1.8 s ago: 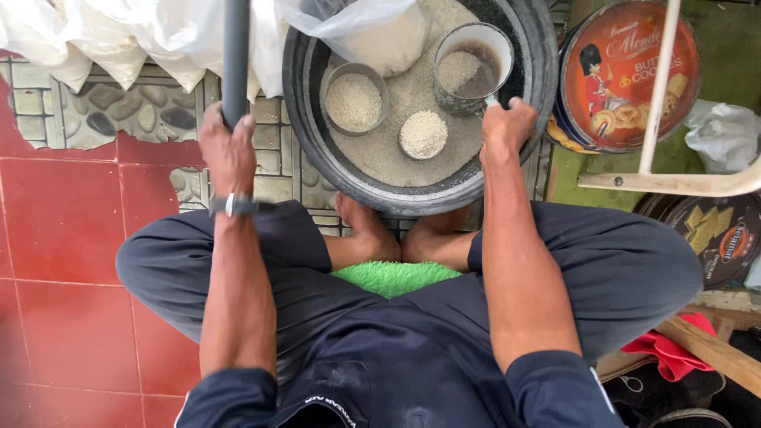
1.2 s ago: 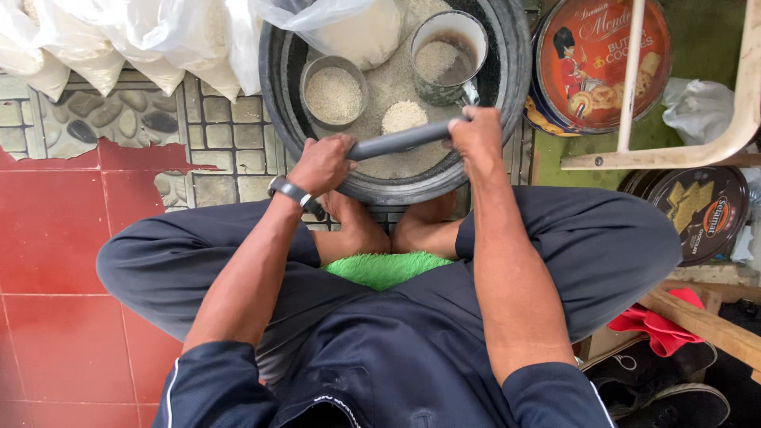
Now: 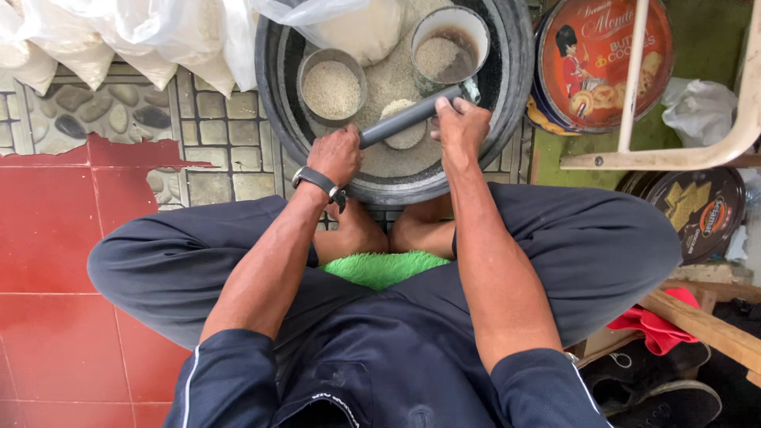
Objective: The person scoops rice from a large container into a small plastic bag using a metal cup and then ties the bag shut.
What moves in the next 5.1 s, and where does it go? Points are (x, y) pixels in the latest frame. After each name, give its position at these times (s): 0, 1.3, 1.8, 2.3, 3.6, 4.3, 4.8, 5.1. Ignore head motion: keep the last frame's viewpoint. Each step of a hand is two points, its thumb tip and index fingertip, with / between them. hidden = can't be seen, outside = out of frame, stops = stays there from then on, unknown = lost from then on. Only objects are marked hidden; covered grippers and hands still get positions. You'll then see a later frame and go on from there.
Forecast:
gray plastic pipe: (402, 120) (220, 48) (220, 58) stops
small metal cup: (403, 128) (403, 128) (391, 124) (399, 126) (406, 125) (412, 108) (406, 97) (386, 85)
left hand: (359, 154)/(350, 141) (245, 104)/(232, 98) (288, 80)/(287, 67) (323, 106)/(323, 106) (392, 100)/(399, 103) (389, 89)/(398, 90) (324, 125)/(304, 103) (345, 135)/(310, 106)
right hand: (439, 101)/(454, 101) (427, 122)/(434, 98) (371, 150)/(406, 97) (392, 144)/(409, 98) (398, 158)/(413, 91) (432, 115)/(433, 91) (435, 95)/(442, 71) (408, 79)/(426, 49)

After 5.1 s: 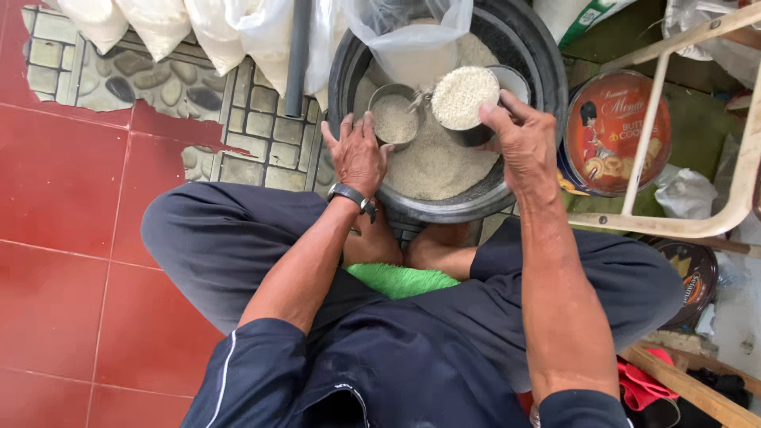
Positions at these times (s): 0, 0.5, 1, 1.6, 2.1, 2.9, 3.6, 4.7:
small metal cup: (466, 105) (461, 94) (466, 86) (476, 80) (473, 74) (485, 71) (493, 63) (496, 56)
right hand: (478, 105)/(495, 85) (473, 98)/(494, 73) (478, 91)/(500, 65) (484, 88)/(503, 78) (476, 84)/(499, 58) (482, 81)/(508, 59) (481, 75)/(515, 47) (476, 68)/(513, 41)

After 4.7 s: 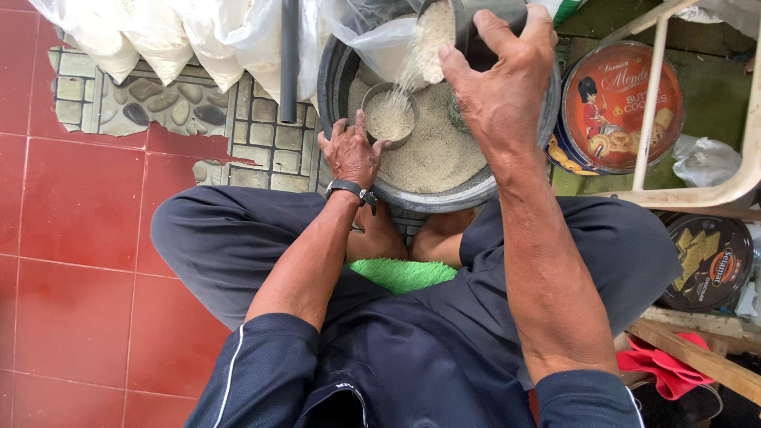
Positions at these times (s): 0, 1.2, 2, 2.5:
right hand: (444, 49)/(477, 17) (440, 46)/(468, 9) (445, 42)/(459, 19) (434, 37)/(455, 45)

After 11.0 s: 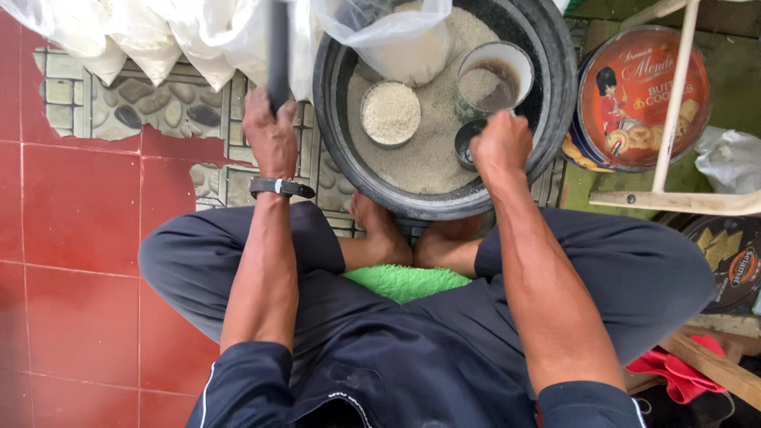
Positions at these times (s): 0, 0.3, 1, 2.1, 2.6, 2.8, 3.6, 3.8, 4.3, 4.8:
gray plastic pipe: (278, 57) (362, 104) (430, 116) (413, 88) (293, 26) (295, 31) (281, 26) stops
clear plastic bag of rice: (392, 36) (392, 36) (392, 36) (392, 36) (392, 36) (392, 36) (392, 14) (399, 9) (415, 21) (424, 13)
left hand: (291, 102)/(275, 87) (384, 124)/(379, 123) (350, 103)/(349, 102) (379, 115)/(369, 113) (306, 67)/(300, 67) (290, 66)/(281, 34) (344, 13)/(322, 31) (356, 48)/(351, 44) (385, 44)/(374, 60) (364, 20)/(364, 56)
right hand: (486, 139)/(489, 133) (415, 140)/(417, 121) (437, 153)/(440, 119) (418, 136)/(425, 97) (378, 131)/(377, 85) (425, 123)/(417, 89) outside/(435, 39) (424, 7)/(434, 25) (452, 49)/(464, 55) (466, 59)/(455, 79)

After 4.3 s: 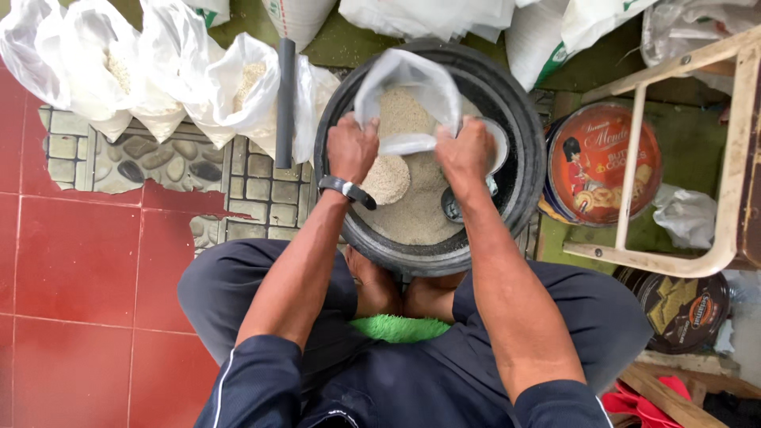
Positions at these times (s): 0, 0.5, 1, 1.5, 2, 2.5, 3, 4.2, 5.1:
large metal measuring cup: (385, 180) (385, 180) (384, 177) (398, 199) (419, 202) (466, 180) (529, 141) (476, 111) (485, 102)
left hand: (380, 122)/(370, 132) (363, 108)/(362, 130) (362, 157)/(365, 169) (371, 168)/(371, 182) (406, 165)/(424, 168) (445, 140)/(457, 144) (395, 133)/(394, 171) (406, 146)/(410, 158) (407, 151)/(409, 162)
right hand: (439, 130)/(449, 133) (452, 140)/(442, 153) (407, 178)/(402, 184) (422, 208)/(426, 216) (448, 205)/(451, 207) (501, 195)/(498, 161) (575, 142)/(565, 120) (495, 91)/(529, 94) (494, 84)/(542, 81)

